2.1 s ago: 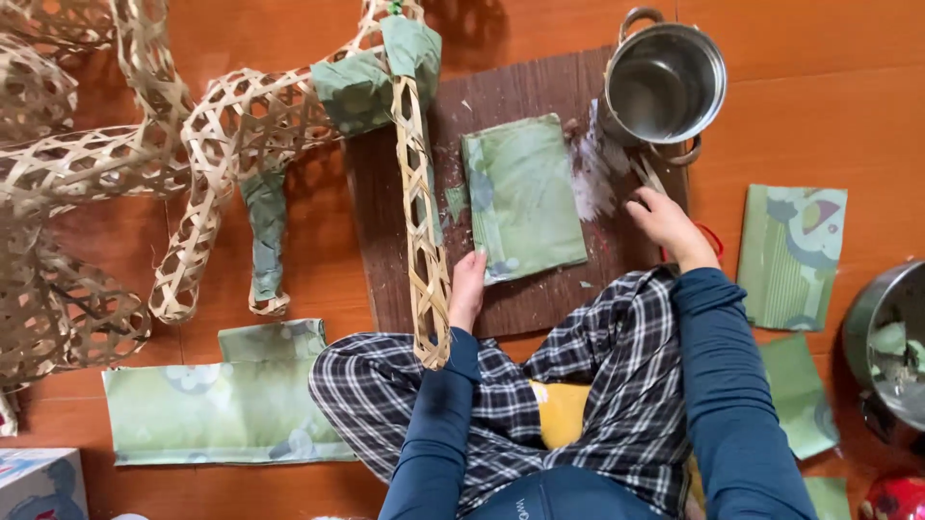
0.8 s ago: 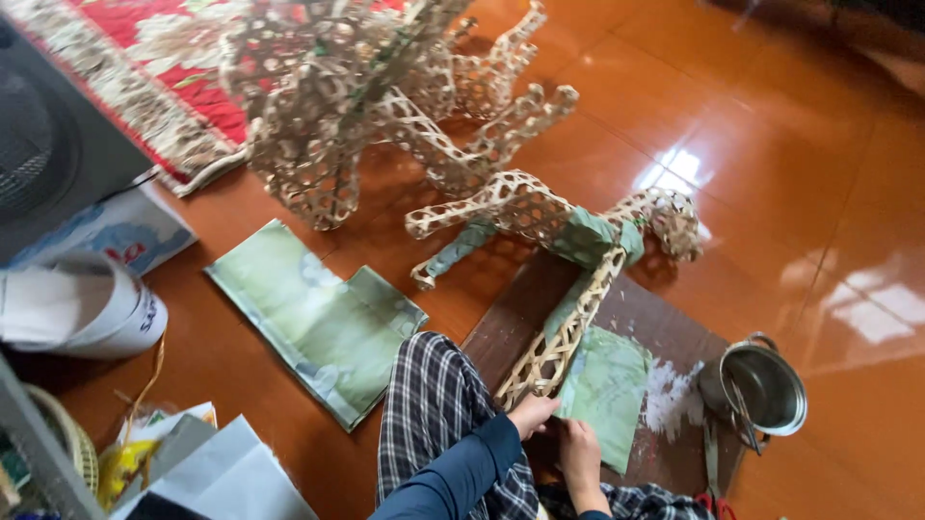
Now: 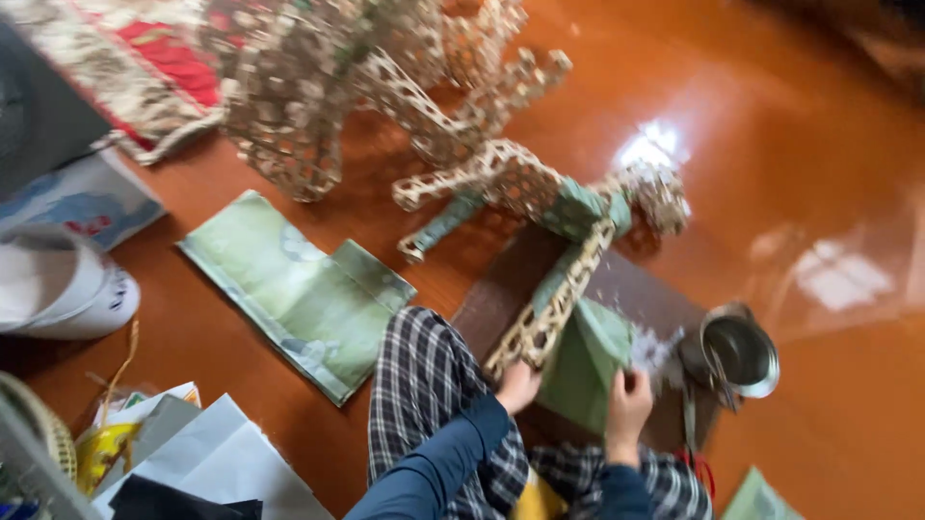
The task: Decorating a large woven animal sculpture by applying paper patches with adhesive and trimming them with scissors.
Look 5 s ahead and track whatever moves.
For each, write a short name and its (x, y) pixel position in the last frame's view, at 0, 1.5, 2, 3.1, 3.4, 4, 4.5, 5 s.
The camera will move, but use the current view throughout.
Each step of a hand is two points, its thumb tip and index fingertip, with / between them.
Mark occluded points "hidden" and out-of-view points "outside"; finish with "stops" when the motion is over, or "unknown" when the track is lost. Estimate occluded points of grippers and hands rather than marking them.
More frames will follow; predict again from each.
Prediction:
green paper patch: (585, 364) (588, 277) (586, 275) (574, 274) (585, 272) (595, 261) (595, 247) (612, 243)
left hand: (541, 370)/(541, 353) (551, 255)/(552, 245) (540, 267)/(540, 261) (597, 265)/(591, 236) (612, 252)/(606, 224) (614, 240)/(607, 215) (548, 285)/(554, 288) (588, 269)/(572, 251)
right hand: (616, 372)/(618, 376) (632, 228)/(641, 215) (623, 241)/(625, 234) (557, 287)/(585, 283) (569, 323)/(530, 315) (590, 273)/(562, 287) (554, 266)/(563, 262) (580, 290)/(575, 293)

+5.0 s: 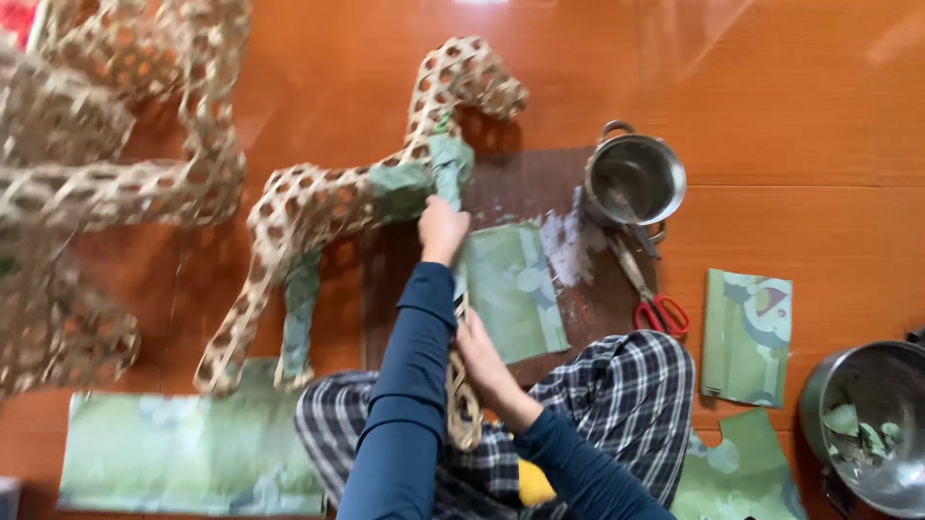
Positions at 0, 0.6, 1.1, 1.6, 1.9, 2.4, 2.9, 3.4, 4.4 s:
small woven bamboo horse: (369, 195) (355, 182) (379, 141) (411, 110) stops
green paper patch: (452, 202) (520, 104) stops
green cartoon-print paper sheet: (513, 292) (513, 292) (513, 292) (513, 292) (513, 292) (499, 283) (472, 255) (469, 249) (479, 261)
dark chopsticks: (633, 220) (633, 220) (633, 220) (633, 220) hidden hidden hidden hidden (495, 253)
left hand: (464, 215)/(437, 206) (303, 284)/(280, 271) (321, 326)/(263, 294) (460, 342)/(453, 332) (492, 336)/(467, 328) (460, 339)/(450, 297) (445, 301)/(438, 291) (449, 294)/(454, 294) (460, 309)/(447, 305)
right hand: (443, 316)/(451, 296) (477, 368)/(465, 334) (560, 248)/(539, 250) (576, 263)/(574, 248) (619, 228)/(635, 201) (622, 233)/(628, 232) (561, 290)/(559, 287) (484, 272)/(476, 238) (499, 283)/(502, 277)

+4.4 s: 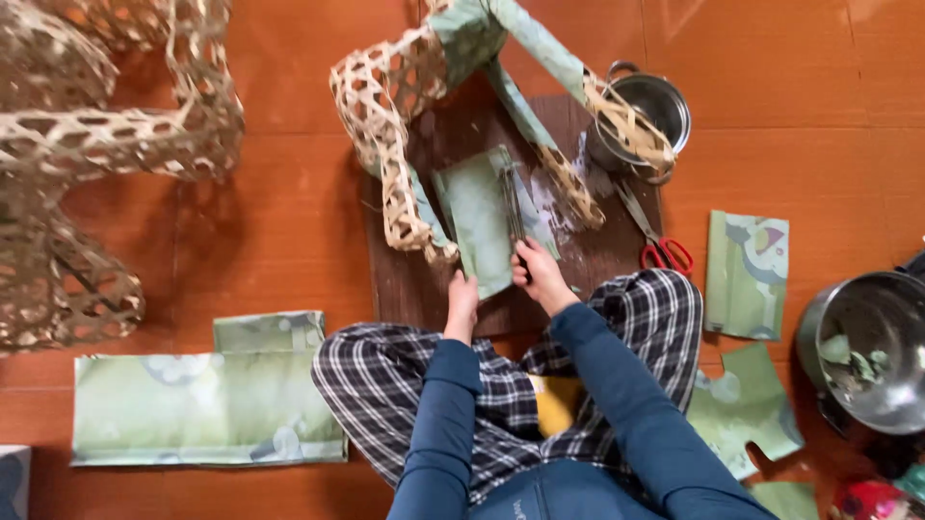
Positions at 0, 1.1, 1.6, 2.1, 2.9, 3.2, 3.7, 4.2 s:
small woven bamboo horse: (429, 61) (429, 61) (429, 61) (429, 61) (429, 61) (429, 61) (443, 60) (450, 144)
green cartoon-print paper sheet: (494, 220) (491, 226) (497, 218) (495, 216) (491, 211) (515, 230) (554, 319) (528, 445)
dark chopsticks: (515, 209) (540, 225) (545, 273) (578, 173) (710, 156) stops
left hand: (474, 270)/(460, 266) (467, 274)/(469, 273) (474, 269)/(473, 267) (476, 267)/(471, 265) (465, 274)/(442, 255) (466, 280)/(455, 262) (347, 230)/(364, 212) (472, 318)/(476, 317)
right hand: (515, 242)/(517, 236) (537, 264)/(536, 247) (546, 306)/(537, 301) (557, 192)/(551, 187) (481, 285)/(479, 276) (492, 299)/(488, 291) (506, 361)/(502, 356) (493, 379)/(476, 380)

